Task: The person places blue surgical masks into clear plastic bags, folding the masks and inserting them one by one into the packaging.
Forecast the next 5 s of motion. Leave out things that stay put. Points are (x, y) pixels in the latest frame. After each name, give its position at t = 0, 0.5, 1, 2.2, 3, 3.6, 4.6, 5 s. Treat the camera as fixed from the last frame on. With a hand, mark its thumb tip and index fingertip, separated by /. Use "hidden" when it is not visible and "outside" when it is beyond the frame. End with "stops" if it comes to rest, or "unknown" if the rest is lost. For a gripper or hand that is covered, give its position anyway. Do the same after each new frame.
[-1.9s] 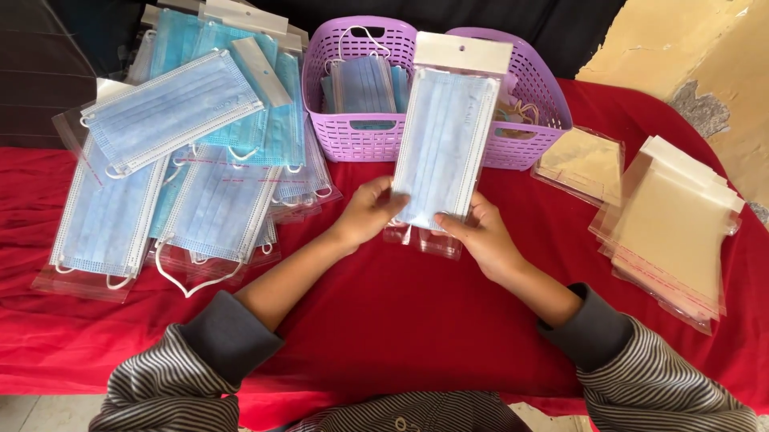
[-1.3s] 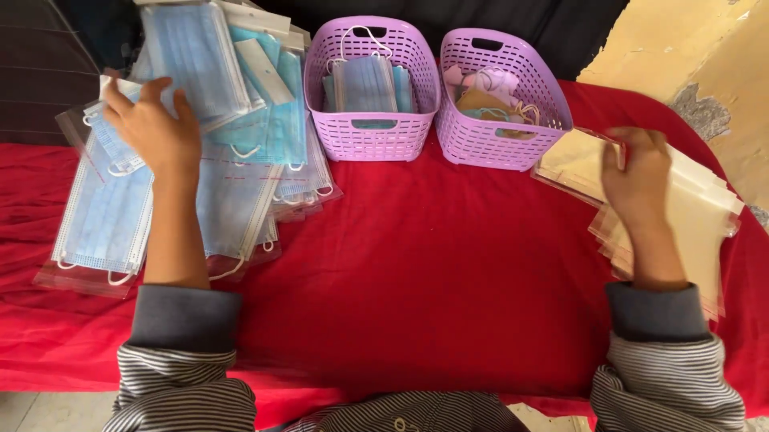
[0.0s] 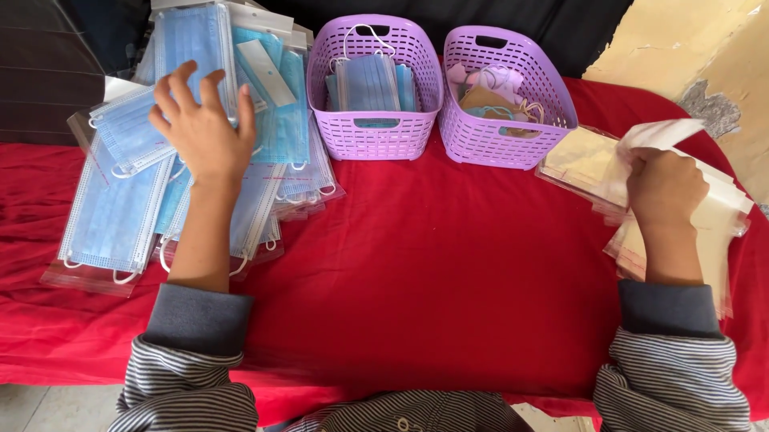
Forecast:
clear plastic bag with white header: (649, 198) (652, 220) (597, 156) (416, 200) (401, 201) (389, 199) (397, 158) (395, 149)
light blue surgical mask: (367, 86) (367, 86) (367, 86) (367, 86) (377, 79) (493, 131) (524, 193) (497, 245)
left hand: (242, 84)/(219, 76) (250, 90)/(229, 83) (336, 123)/(344, 132) (422, 203)/(413, 175) (426, 210)/(419, 188) (410, 200)/(398, 172) (394, 171)/(383, 143) (395, 159)/(380, 138)
right hand: (636, 155)/(640, 163) (634, 186)/(648, 191) (589, 147)/(585, 145) (465, 131)/(465, 123) (411, 86)/(414, 81) (512, 129)/(503, 124) (563, 146)/(559, 125) (517, 190)/(505, 166)

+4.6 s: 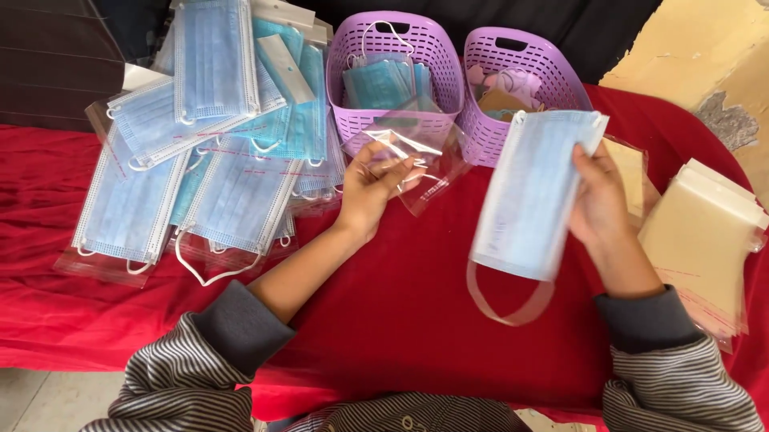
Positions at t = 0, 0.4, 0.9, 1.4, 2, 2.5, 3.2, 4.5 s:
clear plastic bag with white header: (415, 154) (416, 144) (417, 137) (426, 153) (424, 154) (421, 144) (430, 156) (424, 150)
light blue surgical mask: (536, 194) (507, 244) (480, 235) (472, 241) (477, 229) (472, 217) (473, 215) (438, 159)
left hand: (408, 167)/(397, 139) (409, 155)/(395, 135) (430, 168)/(417, 134) (435, 171)/(439, 140) (437, 183)/(435, 159) (444, 181)/(447, 177) (446, 191)/(444, 182) (459, 214)/(454, 197)
right hand: (575, 149)/(572, 129) (528, 191)/(517, 167) (493, 185)/(486, 173) (478, 194)/(471, 182) (488, 178)/(501, 163) (484, 194)/(514, 157) (486, 193)/(533, 162) (485, 193)/(504, 174)

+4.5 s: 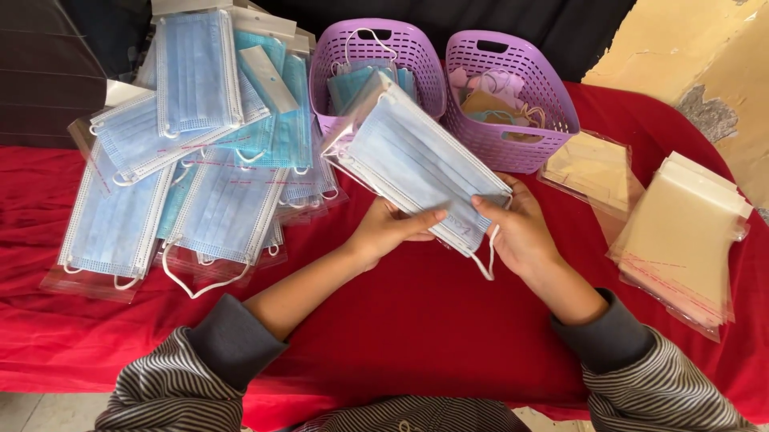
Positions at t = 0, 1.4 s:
clear plastic bag with white header: (408, 156) (384, 138)
light blue surgical mask: (421, 166) (394, 142)
left hand: (446, 218)/(440, 202) (396, 168)/(383, 156)
right hand: (470, 196)/(489, 176) (499, 180)/(521, 141)

